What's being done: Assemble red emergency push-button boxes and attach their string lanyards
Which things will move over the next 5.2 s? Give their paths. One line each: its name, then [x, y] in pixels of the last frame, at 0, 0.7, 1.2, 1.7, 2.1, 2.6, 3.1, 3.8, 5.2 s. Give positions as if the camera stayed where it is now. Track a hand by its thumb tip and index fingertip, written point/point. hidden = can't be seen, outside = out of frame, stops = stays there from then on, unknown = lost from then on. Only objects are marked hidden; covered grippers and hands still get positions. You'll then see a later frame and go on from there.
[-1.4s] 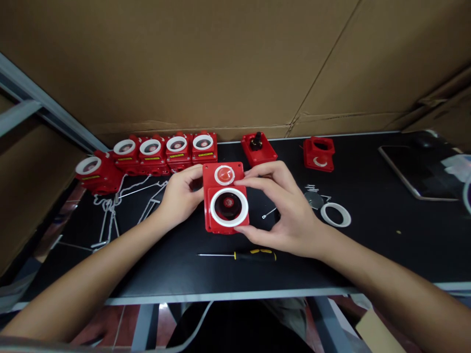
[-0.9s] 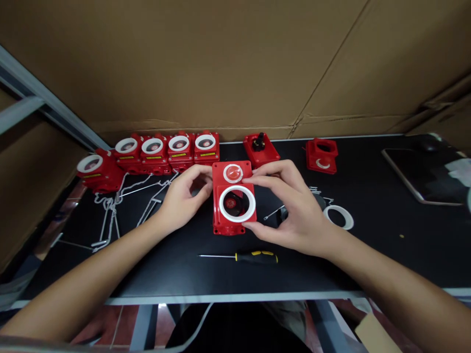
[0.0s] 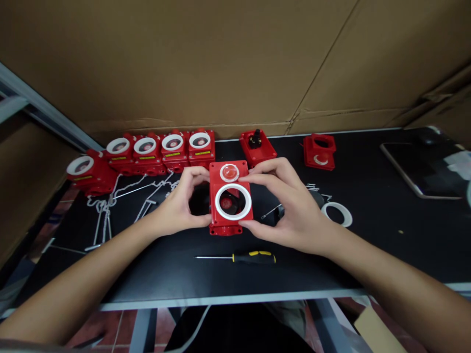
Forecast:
red box cover with white ring: [231, 193] [232, 191] [233, 192] [232, 195] [230, 196] [228, 198] [227, 200] stops
left hand: [217, 220]/[209, 179] [220, 221]/[209, 179] [219, 218]/[217, 193] [221, 220]/[213, 195] [221, 238]/[210, 178] [224, 229]/[221, 187] [224, 226]/[221, 190] [222, 225]/[222, 191] [224, 226]/[222, 198]
right hand: [238, 223]/[240, 184] [239, 220]/[241, 183] [239, 221]/[241, 183] [238, 223]/[238, 185] [236, 224]/[237, 186] [235, 224]/[235, 189] [233, 225]/[234, 192] [232, 229]/[233, 193] [233, 230]/[231, 198]

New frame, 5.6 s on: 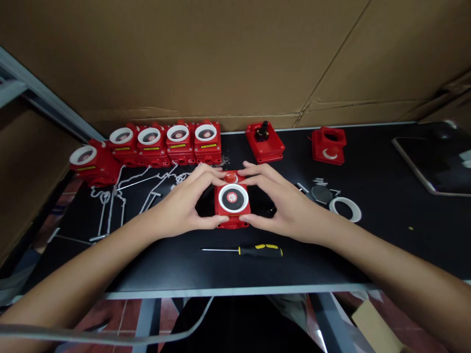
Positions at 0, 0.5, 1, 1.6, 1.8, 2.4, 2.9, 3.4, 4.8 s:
small silver screw: [302, 187] [302, 187] [302, 187] [302, 187] [302, 187] [302, 187] [340, 188] [364, 168] [245, 215]
right hand: [239, 223]/[236, 190] [239, 223]/[237, 189] [239, 222]/[236, 187] [263, 201]/[251, 168] [348, 144]/[329, 127] [355, 177]/[345, 174] [332, 186]/[334, 190] [347, 176]/[355, 171] [252, 218]/[250, 223]

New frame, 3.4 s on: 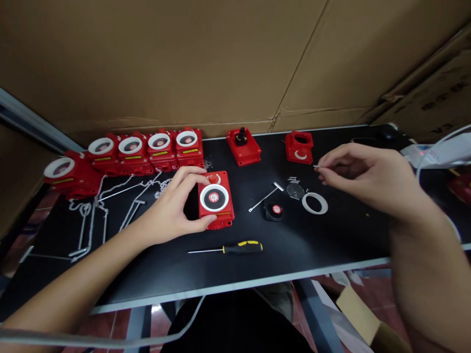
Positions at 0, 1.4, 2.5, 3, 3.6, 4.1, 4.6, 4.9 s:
black and yellow screwdriver: [237, 248] [237, 248] [237, 248] [237, 248] [242, 245] [288, 159] [272, 178] [270, 177]
small silver screw: [316, 168] [225, 216] [232, 212] stops
left hand: [215, 215]/[211, 187] [216, 218]/[208, 196] [219, 217]/[206, 195] [219, 216]/[207, 193] [221, 218]/[205, 193] [220, 218]/[210, 179] stops
right hand: [311, 175]/[318, 170] [233, 218]/[232, 223] [239, 215]/[235, 215] [243, 215]/[235, 215] [253, 251]/[248, 243] [301, 144]/[281, 137] [274, 181]/[263, 167] [269, 181]/[257, 169]

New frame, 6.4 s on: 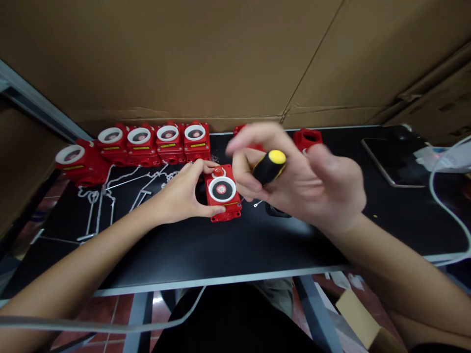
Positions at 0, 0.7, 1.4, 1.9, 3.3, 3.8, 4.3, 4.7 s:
black and yellow screwdriver: [266, 170] [253, 176] [270, 165] [264, 166] [262, 168] [261, 171] [327, 154] [306, 163]
left hand: [225, 209]/[216, 176] [227, 211]/[216, 177] [225, 210]/[217, 175] [226, 211]/[218, 175] [225, 210]/[227, 168] [225, 209]/[227, 174] [222, 210]/[220, 176] [225, 219]/[222, 176]
right hand: [293, 151]/[250, 170] [251, 189]/[255, 175] [263, 160]/[264, 155] [251, 180]/[271, 164] [278, 169]/[246, 169] [260, 176]/[256, 154] [321, 160]/[314, 166] [298, 173]/[295, 174]

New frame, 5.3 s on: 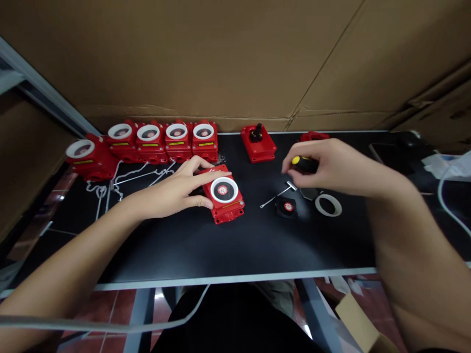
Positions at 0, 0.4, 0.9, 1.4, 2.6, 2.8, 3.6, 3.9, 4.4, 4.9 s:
red push-button box base: [228, 212] [227, 213] [222, 204] [220, 198] stops
black and yellow screwdriver: [305, 166] [260, 195] [271, 182] [266, 190] [286, 164] [290, 156] [284, 157] [266, 148] [273, 144] [277, 157]
small silver screw: [284, 175] [270, 180] [248, 190] [243, 195] stops
left hand: [216, 204]/[229, 175] [219, 212]/[223, 180] [220, 205]/[212, 181] [221, 202]/[204, 178] [222, 203]/[209, 174] [222, 205]/[213, 174] [225, 205]/[219, 174] stops
right hand: [294, 173]/[286, 172] [247, 210]/[238, 196] [249, 193]/[249, 190] [249, 196]/[248, 198] [288, 158]/[272, 153] [298, 150]/[290, 133] [272, 155]/[277, 150] [266, 131]/[251, 149] [292, 118]/[254, 145] [318, 118]/[255, 165]

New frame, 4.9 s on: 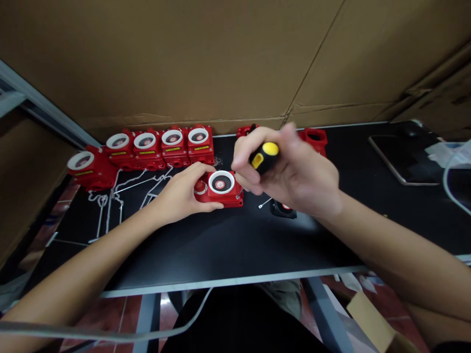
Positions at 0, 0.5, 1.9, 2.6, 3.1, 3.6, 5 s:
black and yellow screwdriver: [261, 161] [252, 172] [262, 167] [256, 177] [260, 168] [264, 163] [251, 179]
right hand: [293, 121]/[243, 169] [264, 150]/[236, 181] [293, 120]/[248, 182] [272, 168]/[245, 192] [279, 136]/[246, 177] [275, 152]/[251, 169] [264, 179]/[233, 196]

